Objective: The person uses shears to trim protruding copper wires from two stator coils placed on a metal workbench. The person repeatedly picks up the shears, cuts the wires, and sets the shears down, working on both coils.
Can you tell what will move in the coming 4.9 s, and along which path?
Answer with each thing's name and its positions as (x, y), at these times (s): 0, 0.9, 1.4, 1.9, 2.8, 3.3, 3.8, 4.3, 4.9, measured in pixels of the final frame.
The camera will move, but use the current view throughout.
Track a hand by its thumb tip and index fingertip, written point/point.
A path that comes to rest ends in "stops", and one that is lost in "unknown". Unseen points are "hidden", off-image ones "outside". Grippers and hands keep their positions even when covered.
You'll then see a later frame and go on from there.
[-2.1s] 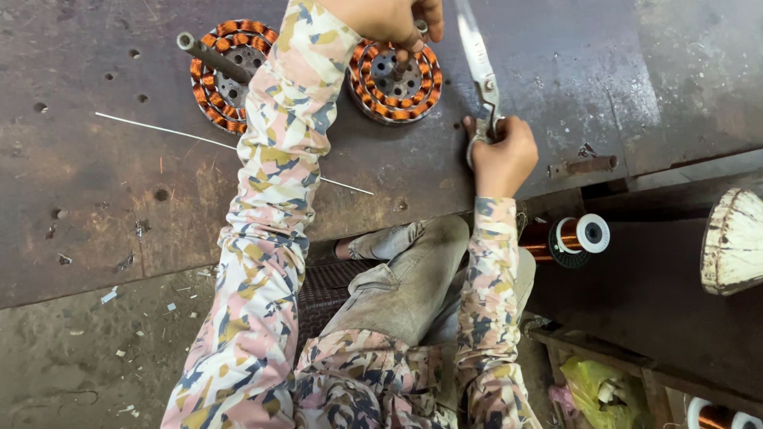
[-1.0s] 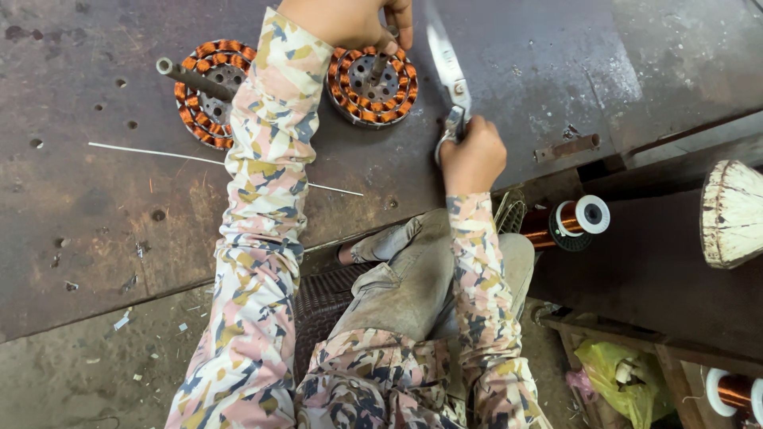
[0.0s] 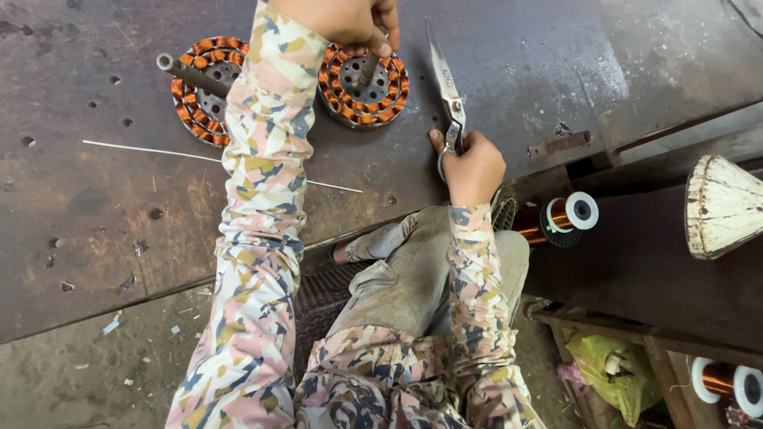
copper-wound stator with shaft: (364, 83) (364, 83) (364, 83) (364, 83) (387, 77) (365, 68) (359, 74) stops
left hand: (392, 58)/(390, 46) (391, 51)/(390, 35) (388, 28)/(382, 27) (402, 31)/(392, 17) (434, 56)/(426, 30) (396, 130)/(420, 84) (402, 102)/(403, 97) (412, 102)/(418, 88) (386, 80)/(392, 74)
right hand: (431, 132)/(464, 157) (430, 142)/(465, 160) (436, 138)/(468, 161) (441, 160)/(470, 160) (402, 87)/(399, 87) (434, 86)/(419, 89) (438, 96)/(423, 102) (453, 88)/(434, 98) (394, 100)/(397, 81)

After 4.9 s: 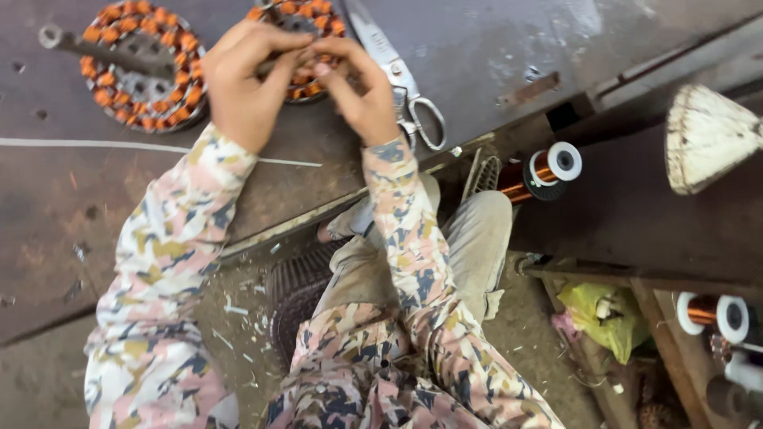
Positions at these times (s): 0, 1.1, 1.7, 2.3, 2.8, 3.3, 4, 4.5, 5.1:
thin copper lead wire: hidden (331, 71) (348, 75) (353, 76) (359, 83) (365, 106) (364, 114) (348, 81) (325, 35)
left hand: (294, 47)/(297, 40) (320, 85)/(321, 72) (319, 84)/(318, 75) (320, 83)/(321, 75) (325, 91)/(327, 80) (333, 109)/(335, 97) (337, 124)/(341, 112) (337, 125)/(337, 118) (260, 38)/(272, 33)
right hand: (319, 69)/(318, 46) (339, 55)/(339, 51) (380, 51)/(378, 56) (420, 56)/(415, 55) (412, 50)/(405, 52) (405, 46)/(400, 50) (400, 42)/(395, 45) (383, 34)/(382, 39) (377, 44)/(377, 51)

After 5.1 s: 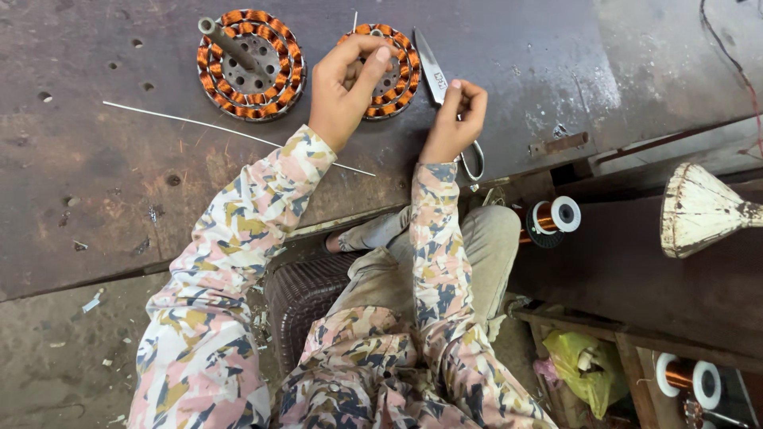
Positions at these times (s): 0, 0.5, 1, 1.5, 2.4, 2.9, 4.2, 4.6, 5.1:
copper-wound stator with shaft: (381, 72) (393, 77) (384, 106) (389, 91) (378, 92) (377, 89) (385, 89) (386, 77) (386, 77)
left hand: (381, 56)/(388, 54) (361, 34)/(381, 54) (388, 63)/(386, 63) (421, 112)/(408, 93) (408, 125)/(406, 115) (413, 119)/(408, 111) (401, 105)/(403, 91) (400, 92)/(397, 71) (409, 112)/(412, 94)
right hand: (457, 80)/(454, 85) (420, 118)/(418, 97) (393, 130)/(398, 126) (428, 111)/(430, 105) (470, 96)/(475, 85) (477, 98)/(484, 87) (404, 136)/(406, 124) (452, 92)/(453, 87) (465, 94)/(465, 84)

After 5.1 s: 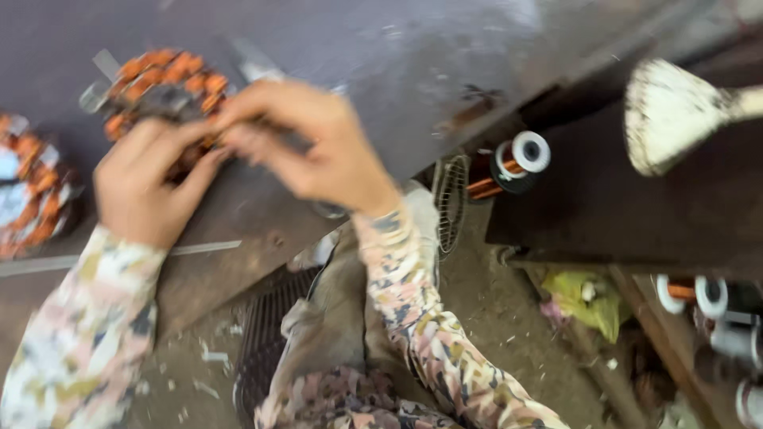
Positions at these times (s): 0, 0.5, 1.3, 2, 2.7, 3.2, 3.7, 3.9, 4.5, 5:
copper-wound stator with shaft: (167, 113) (167, 113) (167, 113) (192, 112) (208, 114) (210, 115) (201, 115) (184, 114) (169, 114) (173, 110)
thin copper lead wire: hidden hidden hidden (267, 118) hidden hidden hidden hidden (215, 117) (232, 132)
left hand: (222, 149)/(210, 127) (219, 149)/(210, 143) (224, 149)/(215, 134) (252, 168)/(217, 131) (256, 176)/(227, 141) (260, 177)/(233, 144) (262, 169)/(232, 140) (248, 158)/(236, 149) (164, 119)/(147, 103) (229, 158)/(199, 120)
right hand: (234, 132)/(225, 120) (244, 155)/(242, 145) (234, 146)/(219, 125) (299, 107)/(299, 94) (255, 162)/(265, 161) (256, 135)/(273, 151) (309, 112)/(319, 134) (325, 91)/(335, 119) (263, 127)/(261, 118) (244, 127)/(239, 116)

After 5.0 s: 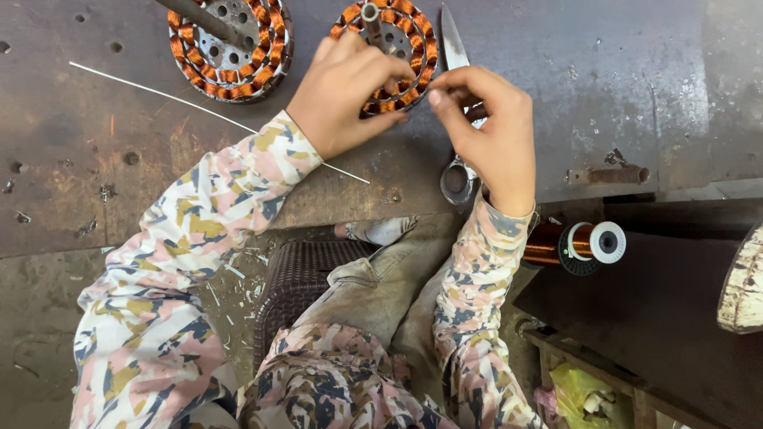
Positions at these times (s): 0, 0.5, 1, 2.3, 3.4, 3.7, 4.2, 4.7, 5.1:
copper-wound stator with shaft: (384, 54) (380, 56) (389, 58) (385, 36) stops
thin copper lead wire: (420, 95) (410, 103) (439, 104) (429, 104) (416, 96) (418, 96) (416, 96) (415, 97) (410, 98)
left hand: (397, 115)/(404, 72) (390, 113)/(403, 72) (377, 105)/(385, 77) (372, 92)/(376, 47) (389, 101)/(402, 83) (390, 104)/(406, 83) stops
right hand: (434, 96)/(435, 84) (431, 90)/(437, 88) (507, 93)/(513, 102) (473, 114)/(479, 106) (426, 103)/(452, 84) (427, 104)/(445, 89) (422, 107)/(441, 92) (419, 108)/(436, 92) (414, 111)/(423, 84)

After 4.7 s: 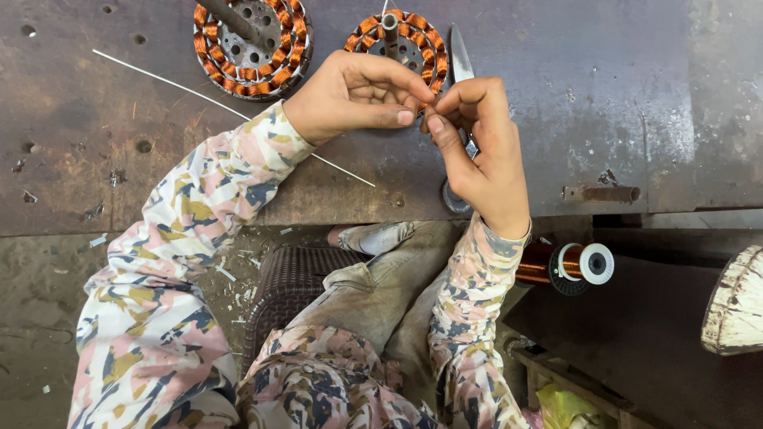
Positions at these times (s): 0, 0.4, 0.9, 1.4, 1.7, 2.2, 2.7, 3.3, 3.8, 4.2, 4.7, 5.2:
thin copper lead wire: (427, 107) (423, 108) (420, 115) (421, 109) (426, 103) (427, 95) (425, 82) (415, 68) (411, 62) (417, 73) (422, 67) (433, 73)
left hand: (404, 119)/(425, 96) (404, 117)/(424, 95) (407, 120)/(421, 102) (412, 118)/(421, 104) (414, 112)/(419, 102) (412, 102)/(417, 90) (406, 87)/(410, 69) (401, 67)/(401, 59) (395, 60)/(392, 51) (401, 60)/(407, 48) (412, 62)/(411, 48) (408, 62)/(421, 69)
right hand: (431, 118)/(448, 104) (426, 120)/(436, 95) (424, 126)/(435, 93) (425, 116)/(434, 95) (432, 106)/(438, 102) (436, 95)/(438, 96) (439, 82)/(444, 83) (431, 70)/(434, 71) (429, 71)/(434, 64) (426, 85)/(424, 69) (427, 77)/(432, 72) (444, 81)/(442, 78)

